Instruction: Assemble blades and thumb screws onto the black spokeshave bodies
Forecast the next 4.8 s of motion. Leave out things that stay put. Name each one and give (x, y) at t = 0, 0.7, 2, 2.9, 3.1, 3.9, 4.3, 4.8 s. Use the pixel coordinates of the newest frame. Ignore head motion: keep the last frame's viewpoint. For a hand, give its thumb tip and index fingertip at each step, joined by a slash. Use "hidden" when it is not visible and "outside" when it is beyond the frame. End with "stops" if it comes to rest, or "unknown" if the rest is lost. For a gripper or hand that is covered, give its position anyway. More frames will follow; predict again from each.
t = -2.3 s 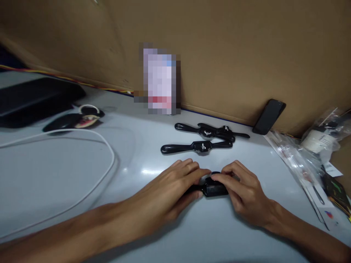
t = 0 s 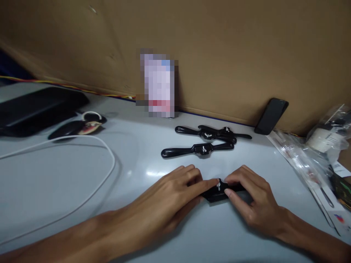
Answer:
black spokeshave: (217, 191) (218, 192) (217, 195) (219, 195) (217, 194) (218, 197) (217, 197) (215, 198)
left hand: (198, 191)/(222, 185) (187, 194)/(225, 189) (181, 197)/(220, 185) (189, 195)/(220, 190) (190, 198)/(215, 192) (194, 196)/(218, 193) (193, 198)/(215, 191) (192, 196)/(225, 193)
right hand: (229, 187)/(224, 187) (231, 190)/(216, 181) (221, 210)/(213, 197) (222, 205)/(215, 182) (221, 207)/(220, 185) (220, 221)/(219, 186) (222, 222)/(221, 192) (216, 226)/(213, 195)

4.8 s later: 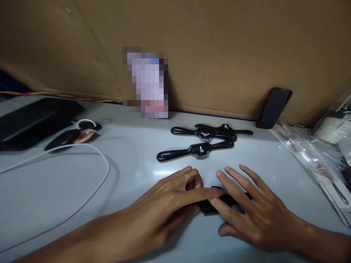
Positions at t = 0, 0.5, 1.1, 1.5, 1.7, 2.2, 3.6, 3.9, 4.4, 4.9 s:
left hand: (190, 200)/(225, 195) (186, 202)/(219, 196) (183, 198)/(222, 198) (190, 195)/(225, 197) (187, 198)/(227, 188) (193, 200)/(225, 184) (192, 199)/(208, 203) (194, 196)/(214, 192) (197, 195)/(212, 196) (198, 195)/(213, 193)
right hand: (216, 231)/(212, 198) (226, 216)/(219, 194) (216, 238)/(213, 201) (224, 210)/(219, 189) (221, 220)/(218, 196) (221, 216)/(216, 194) (232, 207)/(214, 191) (234, 200)/(220, 191) (238, 194)/(222, 197) (237, 196)/(221, 202)

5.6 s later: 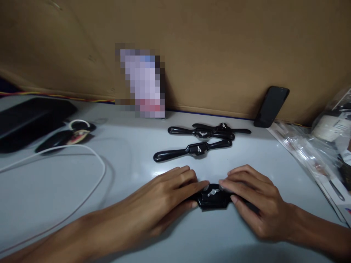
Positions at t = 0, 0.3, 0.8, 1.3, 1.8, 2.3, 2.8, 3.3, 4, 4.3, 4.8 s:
right hand: (235, 193)/(220, 184) (233, 197)/(217, 189) (233, 196)/(218, 193) (233, 196)/(212, 184) (221, 213)/(209, 192) (232, 196)/(222, 195) (229, 200)/(216, 188) (221, 213)/(215, 183) (226, 214)/(218, 198) (230, 200)/(220, 196) (224, 203)/(214, 182)

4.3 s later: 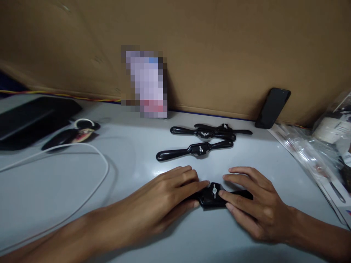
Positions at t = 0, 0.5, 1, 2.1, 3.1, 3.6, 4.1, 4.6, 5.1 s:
black spokeshave: (214, 197) (214, 196) (214, 196) (215, 198) (214, 194) (214, 190) (214, 186) (220, 192) (187, 163)
black spokeshave: (200, 149) (200, 149) (200, 149) (200, 149) (200, 149) (200, 149) (200, 149) (200, 149) (217, 144)
black spokeshave: (205, 133) (205, 133) (205, 133) (205, 133) (205, 133) (205, 133) (205, 133) (205, 133) (230, 133)
black spokeshave: (225, 129) (225, 129) (225, 129) (225, 129) (225, 129) (225, 129) (225, 129) (225, 129) (235, 135)
left hand: (197, 196)/(212, 192) (198, 196)/(210, 194) (198, 195)/(212, 193) (199, 197)/(209, 196) (198, 195)/(203, 199) (201, 193)/(205, 190) (201, 187)/(205, 186) (210, 209)/(233, 184) (201, 171)/(208, 143)
right hand: (231, 200)/(221, 196) (225, 203)/(215, 182) (223, 215)/(213, 187) (228, 201)/(221, 187) (230, 193)/(219, 192) (228, 190)/(218, 189) (229, 189)/(210, 177) (236, 153)/(230, 139) (245, 141)/(240, 139)

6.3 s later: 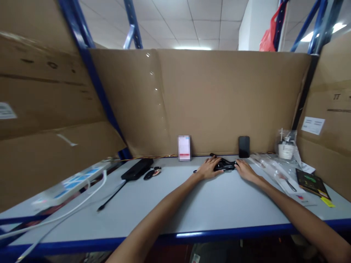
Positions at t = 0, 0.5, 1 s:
black spokeshave: (230, 164) (240, 165) (248, 184)
right hand: (232, 168)/(233, 162) (240, 171)/(240, 166) (253, 200)/(253, 191)

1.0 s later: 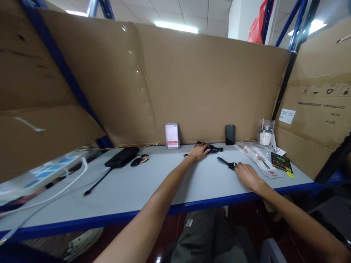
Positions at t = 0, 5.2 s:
black spokeshave: (232, 166) (206, 168)

